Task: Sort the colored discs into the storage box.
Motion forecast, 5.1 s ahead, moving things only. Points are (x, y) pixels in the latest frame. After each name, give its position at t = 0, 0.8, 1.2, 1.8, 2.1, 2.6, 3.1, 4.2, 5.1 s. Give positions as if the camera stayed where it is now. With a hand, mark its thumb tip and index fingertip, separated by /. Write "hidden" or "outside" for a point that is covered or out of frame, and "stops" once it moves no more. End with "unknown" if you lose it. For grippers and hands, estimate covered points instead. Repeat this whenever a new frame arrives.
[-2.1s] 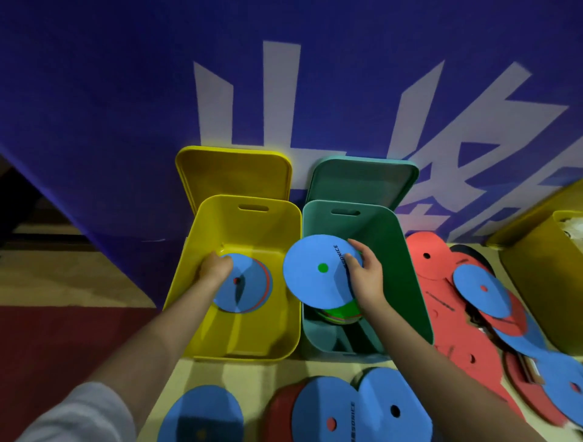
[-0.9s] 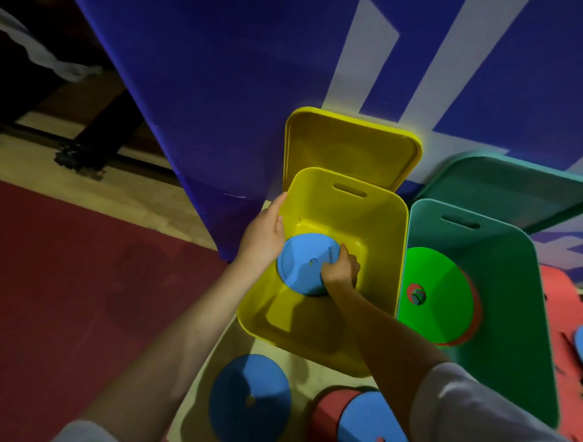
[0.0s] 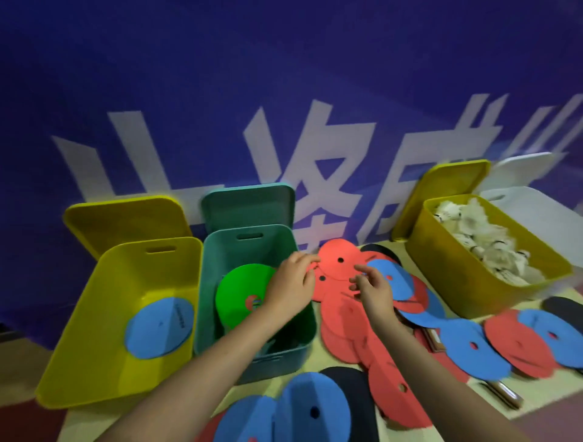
red disc: (346, 313) (347, 308) (345, 316) (345, 318) (348, 301) (301, 261) (176, 303) (133, 332) (133, 332)
blue disc: (390, 279) (382, 282) (378, 285) (378, 286) (385, 283) (349, 250) (260, 285) (220, 268) (148, 316)
left hand: (309, 272)/(318, 262) (335, 291)/(326, 287) (339, 302)/(322, 289) (337, 303)/(331, 284) (339, 279)/(336, 271) (278, 247)/(279, 230) (135, 294)/(140, 272) (146, 295)/(143, 279) (83, 300)/(87, 275)
right hand: (361, 280)/(354, 269) (406, 277)/(406, 270) (391, 279)/(401, 269) (390, 276)/(398, 260) (408, 271)/(407, 260) (378, 245)/(376, 230) (283, 279)/(283, 260) (233, 254)/(231, 239) (166, 304)/(172, 292)

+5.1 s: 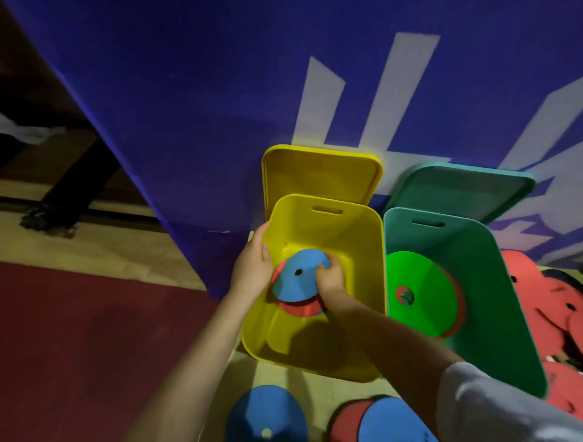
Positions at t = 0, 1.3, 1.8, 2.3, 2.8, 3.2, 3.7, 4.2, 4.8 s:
blue disc: (300, 273) (304, 292) stops
red disc: (519, 278) (519, 278) (524, 281) (495, 278) (507, 290) (530, 293) (510, 264) (363, 287) (315, 283)
red disc: outside outside outside outside outside outside outside (443, 321) (404, 321)
left hand: (263, 246)/(268, 221) (582, 348)/outside (546, 299)/(534, 284) (509, 278)/(491, 268) (511, 282)/(501, 262) (541, 273)/(539, 257) (485, 242)/(486, 215) (330, 268)/(325, 241) (288, 267)/(297, 249)
right hand: (320, 269)/(323, 256) outside outside outside outside outside outside (487, 310)/(482, 284) (443, 313)/(439, 291)

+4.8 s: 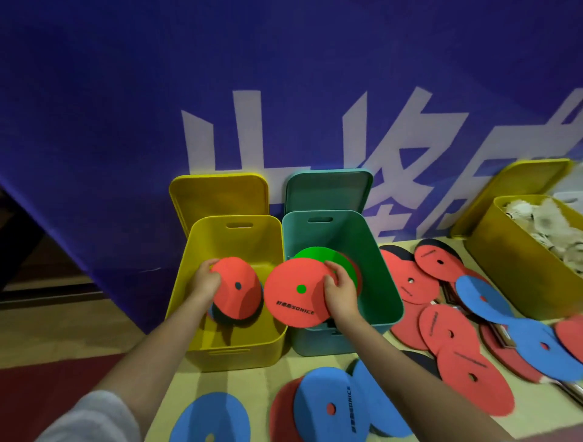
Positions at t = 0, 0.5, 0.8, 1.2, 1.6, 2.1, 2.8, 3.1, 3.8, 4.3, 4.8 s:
red disc: (237, 287) (234, 296) (220, 297) (220, 297) hidden hidden hidden hidden hidden hidden hidden
red disc: (301, 291) (298, 293) (279, 272) (237, 277) (229, 295) (235, 299) stops
red disc: (440, 262) (440, 262) (440, 262) (440, 262) (440, 262) (440, 262) (440, 262) (440, 262) (441, 263) (443, 263) (433, 244)
blue disc: (484, 299) (484, 299) (484, 299) (484, 299) (484, 299) (484, 299) (484, 299) (484, 299) (471, 303) (472, 308) (480, 291)
left hand: (212, 279)/(220, 264) (229, 281)/(222, 271) (200, 255)/(199, 239) (185, 258)/(183, 243) (184, 259)/(184, 243) (196, 258)/(196, 240) (396, 263)/(407, 253) (440, 263)/(448, 254) (432, 258)/(417, 250) (431, 264)/(422, 251) (409, 236)/(407, 222)
right hand: (328, 278)/(325, 263) (326, 282)/(323, 269) (304, 256)/(300, 242) (252, 257)/(251, 246) (238, 289)/(250, 279) (235, 257)/(231, 253) (444, 277)/(437, 271) (483, 289)/(478, 284) (472, 281)/(476, 280) (476, 286)/(477, 282) (499, 272)/(491, 262)

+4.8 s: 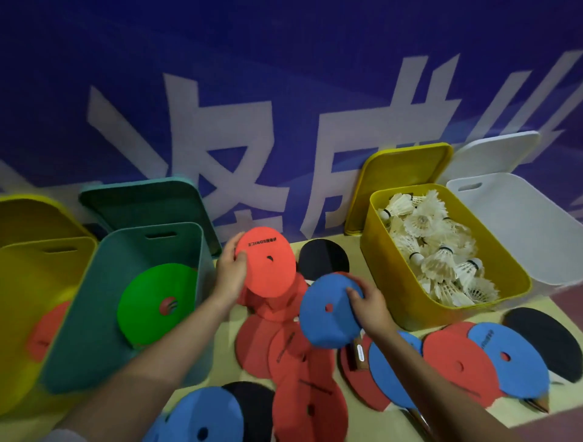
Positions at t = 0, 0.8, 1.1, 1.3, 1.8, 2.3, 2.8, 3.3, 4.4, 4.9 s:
red disc: (268, 261) (43, 308) outside outside (55, 333) outside outside hidden hidden hidden
blue disc: (330, 310) (167, 299) (114, 315) (121, 308) (131, 313) (87, 290) (18, 314) (64, 330) (49, 336) (49, 336)
left hand: (243, 253)/(245, 234) (21, 288)/(24, 265) outside outside (39, 327)/(50, 321) outside outside outside (225, 320)/(241, 306) (258, 325)/(257, 312)
right hand: (348, 288)/(344, 275) (199, 283)/(205, 266) (144, 296)/(153, 280) (145, 297)/(152, 286) (154, 297)/(156, 289) (117, 276)/(118, 265) (49, 293)/(51, 278) (84, 316)/(96, 298) (299, 331)/(297, 321) (313, 341)/(319, 318)

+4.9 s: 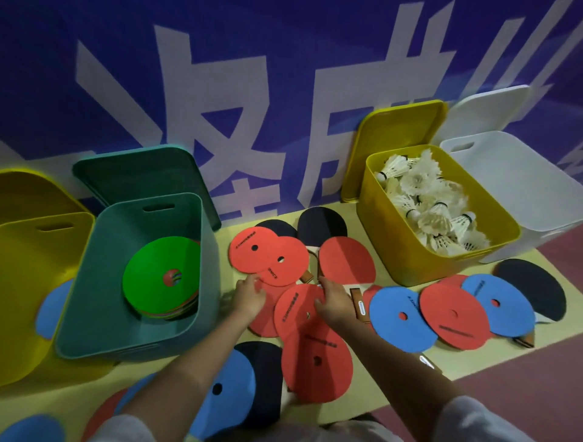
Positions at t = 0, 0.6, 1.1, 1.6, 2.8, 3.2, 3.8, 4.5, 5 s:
red disc: (253, 248) (256, 245) (255, 245) (259, 232) outside (8, 300) outside outside hidden
red disc: (304, 314) (319, 270) (323, 266) (323, 255) (107, 275) (122, 279) (90, 267) (49, 294) (68, 305)
left hand: (262, 288)/(260, 277) (249, 253)/(239, 246) (252, 251)/(230, 237) (244, 222)/(242, 211) outside (32, 287)/(41, 275) (21, 272)/(13, 253) outside outside
right hand: (317, 300)/(321, 279) (329, 251)/(330, 241) (341, 252)/(343, 243) (345, 242)/(345, 232) (130, 261)/(136, 247) (138, 266)/(146, 256) (106, 248)/(111, 236) (58, 273)/(63, 263) (61, 289)/(84, 266)

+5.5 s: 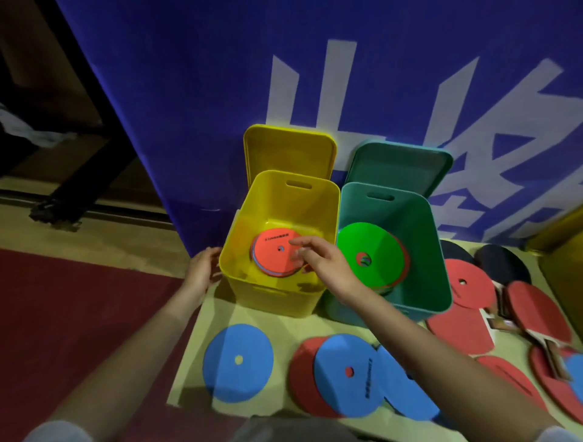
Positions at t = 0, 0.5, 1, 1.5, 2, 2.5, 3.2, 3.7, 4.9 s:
blue disc: (239, 361) (241, 363) (243, 367) (267, 279) (294, 230) (284, 250) (275, 249) hidden hidden
blue disc: (349, 373) (346, 375) (342, 375) (337, 254) (362, 242) (349, 244) (297, 214) (279, 244) (344, 252)
left hand: (213, 248)/(227, 251) (246, 344)/(231, 318) (234, 339)/(236, 325) (247, 245)/(253, 230) (275, 212)/(277, 203) (263, 244)/(261, 238) (245, 209)/(247, 194) (242, 209)/(245, 193) (491, 278)/(506, 276)
right hand: (303, 254)/(290, 245) (332, 350)/(335, 328) (333, 351)/(331, 339) (367, 242)/(365, 230) (391, 236)/(392, 226) (377, 238)/(378, 232) (315, 197)/(315, 187) (292, 233)/(296, 226) (534, 325)/(521, 319)

